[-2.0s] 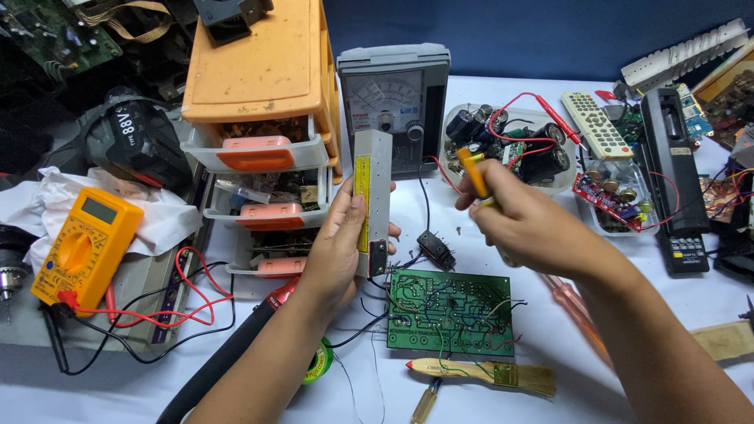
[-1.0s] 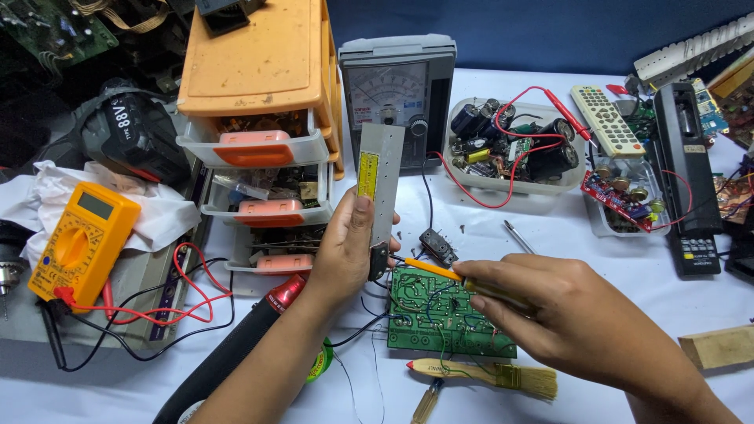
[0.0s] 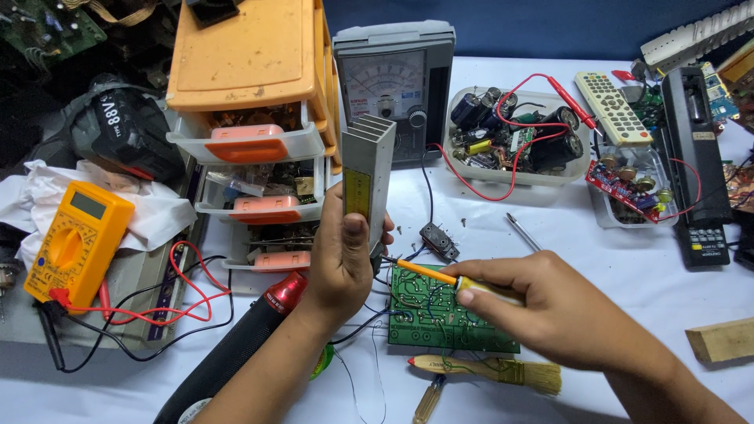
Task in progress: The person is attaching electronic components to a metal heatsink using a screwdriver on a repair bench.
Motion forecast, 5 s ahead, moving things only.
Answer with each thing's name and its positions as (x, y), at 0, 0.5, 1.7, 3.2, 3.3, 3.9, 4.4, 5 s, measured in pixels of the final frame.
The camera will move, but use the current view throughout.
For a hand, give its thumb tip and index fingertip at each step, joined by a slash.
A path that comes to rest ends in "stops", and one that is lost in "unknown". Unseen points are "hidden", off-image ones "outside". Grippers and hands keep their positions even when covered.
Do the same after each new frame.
aluminium heatsink with yellow label: (366, 188) (375, 187) (383, 191) (380, 190) (377, 190) (382, 192) (384, 195) (375, 192)
yellow screwdriver: (468, 285) (472, 280) (480, 243) (484, 232) (486, 231) (486, 241) (494, 241) (471, 274)
black power transistor: (378, 258) (383, 257) (393, 248) (395, 246) (393, 245) (394, 250) (395, 251) (388, 252)
left hand: (358, 221)/(375, 190) (366, 206)/(384, 188) (382, 202)/(377, 177) (381, 202)/(373, 176) (379, 199)/(371, 175) (380, 201)/(382, 178) (378, 201)/(384, 182) (371, 192)/(380, 178)
right hand: (462, 295)/(433, 284) (469, 296)/(472, 266) (486, 259)/(465, 221) (496, 228)/(473, 230) (501, 224)/(478, 229) (490, 240)/(480, 241) (497, 241)/(488, 241) (480, 291)/(450, 268)

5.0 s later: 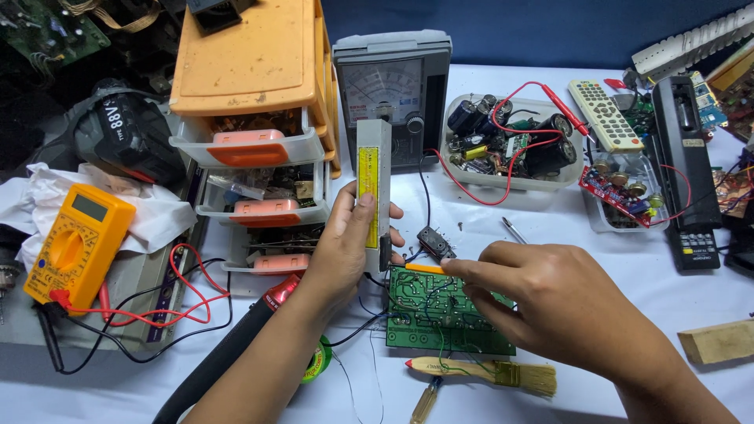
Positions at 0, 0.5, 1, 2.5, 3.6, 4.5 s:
aluminium heatsink with yellow label: (373, 194) (375, 187) (358, 182) (358, 182) (394, 150) (401, 148)
black power transistor: (385, 253) (387, 256) (378, 249) (376, 256) (396, 239) (396, 228)
left hand: (370, 194)/(378, 181) (378, 210)/(387, 191) (362, 197)/(371, 181) (364, 220)/(376, 192) (394, 171)/(404, 157) (397, 170)/(413, 156)
right hand: (475, 291)/(446, 268) (466, 298)/(442, 275) (467, 274)/(437, 263) (453, 281)/(494, 306) (481, 271)/(453, 249) (478, 287)/(437, 256)

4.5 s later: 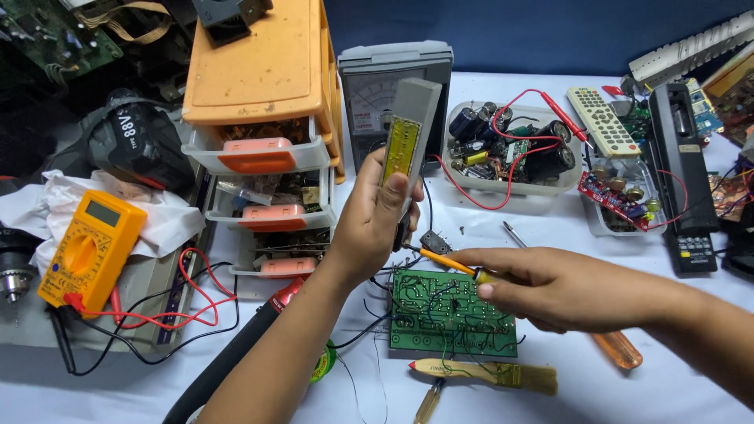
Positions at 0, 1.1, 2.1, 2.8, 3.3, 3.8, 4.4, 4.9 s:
aluminium heatsink with yellow label: (405, 157) (384, 169) (393, 178) (393, 179) (395, 174) (388, 177) (380, 174) (374, 171)
yellow screwdriver: (481, 276) (482, 259) (483, 267) (483, 265) (489, 262) (488, 260) (444, 244) (442, 231)
left hand: (402, 178)/(417, 163) (384, 177)/(396, 169) (393, 181)/(399, 168) (397, 181)/(400, 172) (427, 202)/(400, 172) (413, 191)/(392, 171) (389, 175)/(388, 171) (382, 173)/(380, 167)
right hand: (481, 290)/(440, 260) (481, 272)/(482, 266) (484, 287)/(466, 239) (490, 286)/(475, 214) (492, 276)/(477, 229) (492, 274)/(480, 254) (417, 252)/(416, 245) (427, 245)/(422, 231)

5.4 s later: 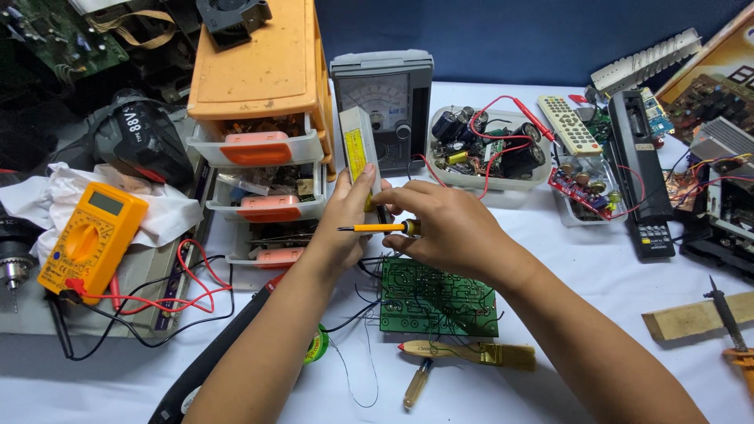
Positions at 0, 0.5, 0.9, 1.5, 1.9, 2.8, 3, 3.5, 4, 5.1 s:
aluminium heatsink with yellow label: (363, 168) (375, 172) (386, 178) (387, 178) (389, 201) (376, 208) (375, 209) (379, 216) (383, 226) (383, 226)
yellow screwdriver: (410, 227) (423, 227) (451, 216) (489, 209) (485, 219) (457, 204) (454, 205) (457, 197) hidden (563, 400)
black power transistor: (384, 213) (395, 216) (411, 215) (447, 199) (450, 212) hidden hidden hidden (447, 201) (425, 177)
large screwdriver with translucent orange handle: hidden hidden hidden (544, 283) (544, 283) (544, 283) (544, 283) (544, 283) (544, 283) (532, 273)
left hand: (368, 161)/(368, 161) (390, 174)/(382, 168) (411, 203)/(393, 174) (389, 217)/(377, 172) (380, 220)/(375, 178) (368, 207)/(367, 199) (366, 212)/(367, 202) (420, 219)/(431, 196) (447, 204)/(456, 196) (421, 175)/(436, 169)
right hand: (390, 243)/(375, 204) (400, 233)/(389, 211) (414, 230)/(418, 202) (448, 215)/(449, 174) (447, 227)/(444, 199) (431, 214)/(430, 188) (428, 215)/(427, 189) (419, 202)/(424, 174) (579, 376)/(557, 329) (548, 307)/(545, 272)

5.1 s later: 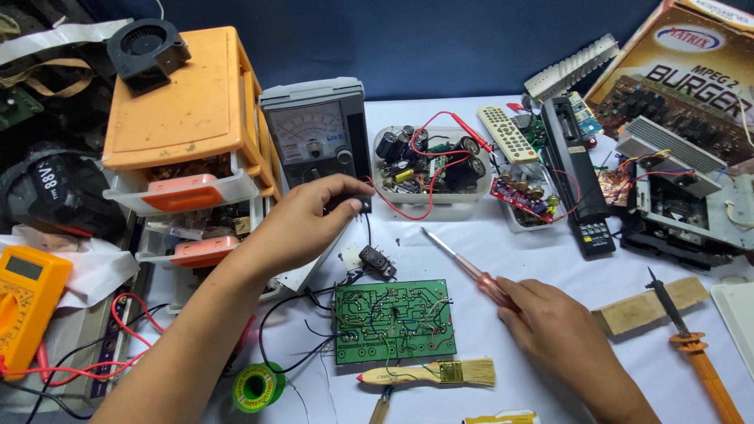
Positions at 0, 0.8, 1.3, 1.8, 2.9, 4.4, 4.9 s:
black power transistor: (363, 204) (430, 230) (400, 212) (386, 201) (398, 216) (350, 292) (340, 320)
orange soldering iron: (688, 342) (689, 345) (665, 272) (629, 163) (692, 318) hidden hidden
large screwdriver with translucent orange handle: (485, 283) (467, 280) stops
left hand: (357, 203)/(374, 195) (422, 233)/(437, 216) (384, 218)/(400, 193) (374, 204)/(383, 195) (390, 224)/(392, 211) (342, 305)/(349, 288) (343, 326)/(357, 318)
right hand: (504, 315)/(498, 280) (699, 389)/(726, 372) unknown

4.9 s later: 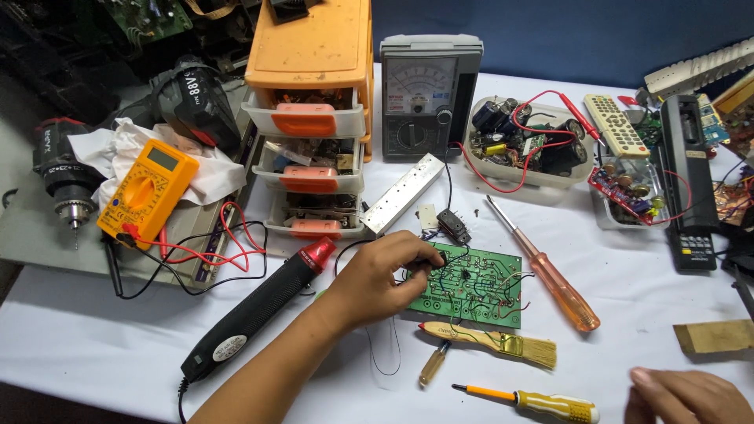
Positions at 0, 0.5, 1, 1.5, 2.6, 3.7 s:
black power transistor: (422, 264) (423, 260) (421, 239) (414, 237) (422, 244) (407, 271)
left hand: (422, 270)/(439, 265) (424, 269)/(443, 259) (418, 255)/(429, 233) (414, 252)/(423, 229) (422, 257)/(433, 237) (418, 276)/(431, 273)
right hand: (631, 393)/(636, 367) (610, 322)/(597, 318) (566, 335)/(555, 321) (567, 329)/(554, 320) (560, 333)/(548, 320) (434, 286)/(418, 258)

